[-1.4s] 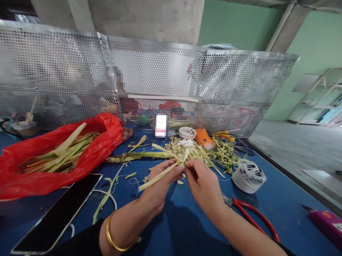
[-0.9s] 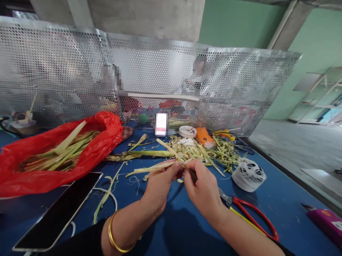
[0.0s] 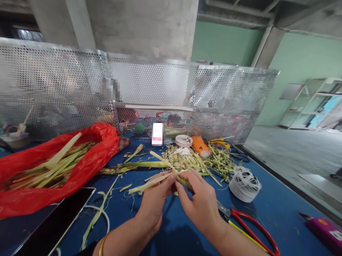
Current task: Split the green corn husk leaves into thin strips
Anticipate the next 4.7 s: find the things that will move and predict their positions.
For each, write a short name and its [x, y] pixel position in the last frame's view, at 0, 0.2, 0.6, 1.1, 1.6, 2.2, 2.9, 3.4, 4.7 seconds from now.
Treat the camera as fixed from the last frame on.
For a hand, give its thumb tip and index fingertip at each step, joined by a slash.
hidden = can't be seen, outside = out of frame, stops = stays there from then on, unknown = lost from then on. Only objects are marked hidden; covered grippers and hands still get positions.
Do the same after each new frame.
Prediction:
pale green corn husk leaf strips: [173, 175] [174, 175] [174, 176] [174, 172] [167, 170] [174, 172] [174, 171] [180, 181] [188, 187]
left hand: [179, 175]/[175, 173] [178, 175]/[175, 173] [181, 176]/[178, 175] [178, 171]/[179, 173] [173, 169]/[172, 168] [183, 173]/[181, 175] [180, 171]/[176, 178] [183, 176]/[183, 191] [193, 192]/[192, 207]
right hand: [181, 182]/[178, 181] [182, 179]/[178, 180] [182, 181]/[179, 189] [180, 185]/[175, 182] [173, 191]/[170, 185] [185, 176]/[185, 184] [185, 178]/[186, 187] [191, 171]/[189, 174] [188, 171]/[192, 182]

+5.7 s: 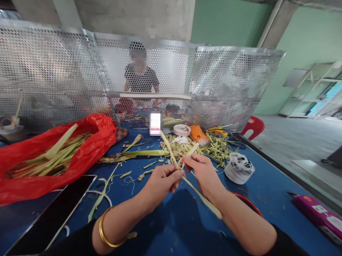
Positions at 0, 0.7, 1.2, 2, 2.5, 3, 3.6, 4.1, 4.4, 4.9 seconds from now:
pale green corn husk leaf strips: [179, 169] [169, 158] [172, 157] [171, 159] [171, 157] [171, 159] [183, 175] [178, 174] [172, 164] [171, 163]
left hand: [186, 170]/[184, 180] [171, 153]/[175, 158] [175, 158]/[176, 153] [175, 161]/[174, 161] [173, 158]/[175, 155] [177, 159]/[176, 165] [188, 184]/[184, 199] [182, 163]/[188, 179] [177, 160]/[179, 166] [176, 159]/[176, 165]
right hand: [184, 154]/[185, 164] [181, 162]/[182, 173] [171, 167]/[175, 173] [174, 174]/[172, 180] [182, 161]/[181, 159] [178, 169]/[179, 180] [182, 161]/[188, 171] [196, 149]/[193, 147] [180, 166]/[184, 176] [180, 166]/[184, 177]

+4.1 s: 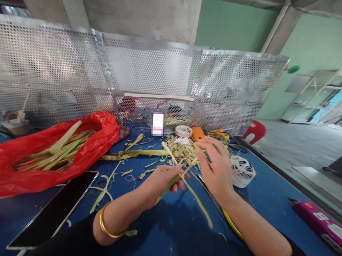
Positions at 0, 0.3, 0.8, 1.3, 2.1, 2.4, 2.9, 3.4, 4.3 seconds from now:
pale green corn husk leaf strips: [180, 174] [174, 164] [173, 163] [175, 163] [172, 165] [174, 167] [175, 163] [180, 176] [165, 161]
left hand: [184, 164]/[190, 179] [179, 160]/[181, 166] [178, 159]/[178, 165] [176, 160]/[181, 163] [176, 163]/[177, 165] [178, 163]/[177, 166] [179, 164]/[181, 166] [185, 170]/[189, 177] [169, 157]/[174, 158]
right hand: [199, 150]/[196, 148] [182, 167]/[186, 176] [181, 166]/[185, 177] [178, 165]/[178, 173] [181, 168]/[180, 175] [179, 170]/[178, 175] [179, 166]/[179, 173] [189, 158]/[186, 155] [174, 182]/[169, 179]

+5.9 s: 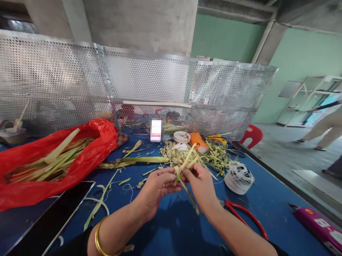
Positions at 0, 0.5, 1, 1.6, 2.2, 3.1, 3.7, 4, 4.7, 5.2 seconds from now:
pale green corn husk leaf strips: [180, 173] [171, 168] [174, 175] [178, 174] [176, 174] [173, 175] [176, 174] [177, 176] [176, 176] [180, 185]
left hand: [179, 177]/[182, 174] [172, 167]/[172, 165] [177, 178]/[180, 177] [185, 180]/[185, 174] [182, 176]/[179, 174] [176, 172]/[176, 173] [178, 175]/[178, 175] [180, 176]/[180, 178] [180, 179]/[183, 176] [179, 193]/[185, 199]
right hand: [183, 168]/[182, 172] [179, 175]/[178, 172] [183, 178]/[175, 179] [180, 170]/[188, 180] [178, 170]/[187, 182] [180, 175]/[175, 178] [183, 176]/[186, 188] [185, 180]/[189, 191] [180, 175]/[186, 186] [180, 177]/[189, 183]

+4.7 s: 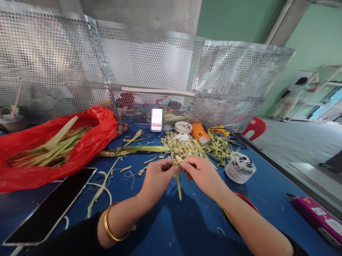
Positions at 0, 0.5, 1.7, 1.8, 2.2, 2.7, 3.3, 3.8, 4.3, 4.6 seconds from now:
pale green corn husk leaf strips: [177, 165] [180, 174] [181, 172] [178, 168] [177, 169] [176, 166] [170, 158] [169, 159] [170, 156] [171, 156]
left hand: [181, 167]/[184, 165] [180, 181]/[185, 186] [189, 173]/[187, 181] [186, 168]/[185, 175] [184, 166]/[185, 172] [182, 163]/[177, 172] [180, 160]/[177, 160] [175, 156]/[173, 152] [174, 157]/[175, 157] [179, 156]/[175, 165]
right hand: [181, 164]/[186, 174] [180, 165]/[190, 172] [186, 153]/[186, 156] [186, 153]/[188, 159] [183, 157]/[187, 164] [191, 149]/[190, 152] [173, 167]/[175, 176] [170, 178]/[174, 188] [183, 161]/[183, 156] [180, 167]/[182, 178]

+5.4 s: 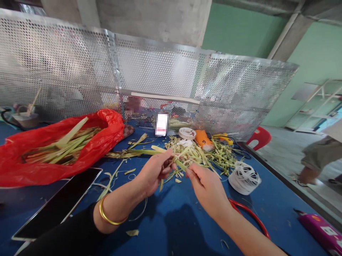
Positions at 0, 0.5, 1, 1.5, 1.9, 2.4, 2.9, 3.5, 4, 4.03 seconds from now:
pale green corn husk leaf strips: [175, 161] [178, 164] [181, 165] [183, 168] [181, 165] [182, 166] [185, 172] [185, 178] stops
left hand: [177, 151]/[178, 162] [181, 160]/[181, 171] [185, 162]/[181, 175] [186, 163]/[183, 171] [186, 163]/[179, 173] [185, 160]/[182, 175] [190, 169]/[184, 174] [189, 175]/[186, 181] [193, 176]/[190, 182] [193, 177]/[191, 183]
right hand: [189, 170]/[191, 182] [189, 171]/[183, 168] [187, 170]/[184, 172] [184, 170]/[188, 182] [186, 175]/[182, 173] [183, 170]/[185, 180] [188, 162]/[187, 170] [191, 161]/[189, 169] [199, 156]/[202, 150] [198, 157]/[200, 150]

